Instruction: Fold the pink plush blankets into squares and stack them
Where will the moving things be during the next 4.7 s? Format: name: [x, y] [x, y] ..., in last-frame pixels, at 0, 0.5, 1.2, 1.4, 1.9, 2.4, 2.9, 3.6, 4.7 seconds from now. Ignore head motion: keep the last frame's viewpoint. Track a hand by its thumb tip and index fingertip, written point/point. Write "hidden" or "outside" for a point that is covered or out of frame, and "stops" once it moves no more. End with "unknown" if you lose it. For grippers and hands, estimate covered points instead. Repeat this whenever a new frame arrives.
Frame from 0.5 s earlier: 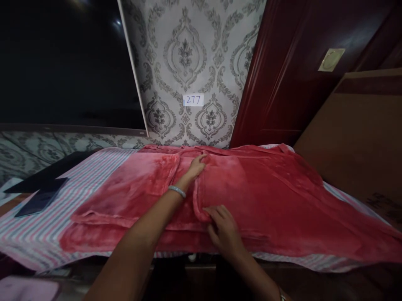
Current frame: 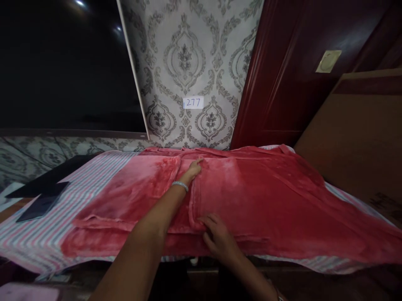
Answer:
left hand: [203, 168]/[202, 158] [193, 171]/[195, 162] [195, 174]/[192, 163] [192, 178]/[193, 166] [211, 166]/[209, 158] [207, 167]/[201, 161] [207, 167]/[201, 160] [212, 163]/[210, 159] [204, 164]/[199, 159]
right hand: [208, 233]/[195, 222] [194, 233]/[183, 225] [226, 196]/[227, 181] [221, 207]/[219, 193] [224, 167]/[225, 159] [219, 173]/[222, 167] [224, 158]/[226, 153] [221, 164]/[223, 161] [221, 165]/[223, 161]

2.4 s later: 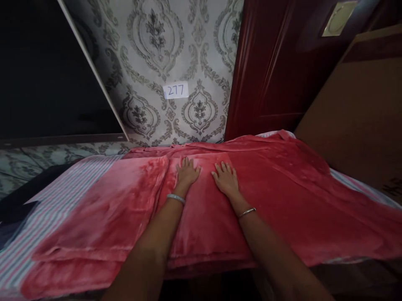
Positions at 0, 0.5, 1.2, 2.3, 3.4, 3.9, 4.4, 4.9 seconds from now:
left hand: [199, 167]/[192, 160] [199, 167]/[192, 159] [203, 162]/[202, 156] [196, 163]/[190, 158] [206, 190]/[200, 175] [195, 194]/[190, 179] [217, 217]/[213, 196] [198, 235]/[191, 210]
right hand: [213, 172]/[215, 164] [216, 154]/[219, 148] [214, 161]/[217, 157] [215, 161]/[216, 157] [220, 179]/[220, 170] [220, 179]/[220, 170] [223, 198]/[221, 185] [223, 210]/[220, 195]

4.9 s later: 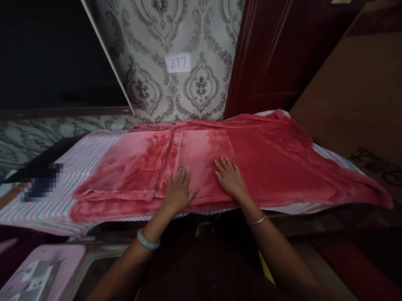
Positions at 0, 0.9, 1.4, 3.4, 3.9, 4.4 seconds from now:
pink plush blanket: [166, 166] [166, 166] [166, 166] [171, 171] [135, 163] [126, 173]
left hand: [196, 187]/[190, 172] [184, 199]/[184, 182] [158, 181]/[154, 170] [184, 191]/[186, 184] [145, 181]/[150, 172] [101, 196]/[100, 196]
right hand: [217, 171]/[215, 161] [233, 174]/[233, 165] [234, 175]/[237, 168] unknown

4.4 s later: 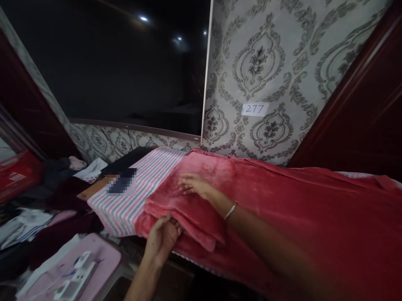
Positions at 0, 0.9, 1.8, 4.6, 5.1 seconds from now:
pink plush blanket: [192, 196] [194, 193] [278, 223] [263, 216] [265, 218]
left hand: [173, 215]/[171, 214] [170, 180]/[168, 174] [222, 197]/[221, 192] [208, 199]/[202, 193] [209, 197]/[203, 189]
right hand: [182, 181]/[181, 178] [217, 198]/[218, 190] [325, 213]/[321, 204] [324, 229]/[311, 221] [340, 252]/[321, 230]

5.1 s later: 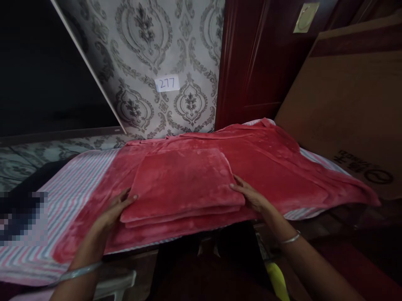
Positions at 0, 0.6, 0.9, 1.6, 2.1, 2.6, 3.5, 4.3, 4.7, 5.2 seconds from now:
left hand: [138, 190]/[136, 185] [175, 157]/[169, 151] [176, 163]/[170, 157] [175, 161]/[171, 155] [175, 160]/[170, 154] [175, 161]/[171, 154] [175, 162]/[171, 156] [154, 159]/[150, 158] [153, 161]/[147, 158] [145, 161]/[142, 158]
right hand: [229, 184]/[226, 173] [192, 154]/[196, 148] [193, 160]/[196, 154] [202, 151]/[200, 146] [212, 169]/[210, 164] [214, 165]/[213, 167] [199, 158]/[201, 154] [199, 158]/[201, 154] [211, 151]/[211, 144] [213, 150]/[213, 151]

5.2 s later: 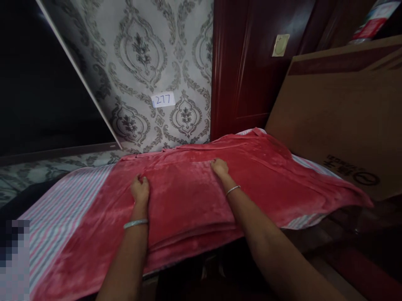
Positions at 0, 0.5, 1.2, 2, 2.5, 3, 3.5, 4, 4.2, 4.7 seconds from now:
pink plush blanket: [185, 202] [184, 200] [188, 198] [187, 201] [190, 185] stops
left hand: [143, 177]/[139, 174] [150, 178]/[148, 174] [150, 178]/[145, 173] [149, 196]/[146, 185] [151, 183]/[141, 173] [188, 191]/[181, 177] [189, 195]/[182, 180] [190, 195]/[185, 179] [202, 213]/[202, 193] [206, 218]/[204, 197]
right hand: [211, 162]/[212, 162] [217, 161]/[216, 161] [219, 162]/[220, 159] [221, 182]/[219, 176] [224, 166]/[225, 163] [194, 187]/[194, 174] [194, 189]/[194, 177] [200, 185]/[197, 174] [208, 190]/[205, 179] [211, 194]/[207, 182]

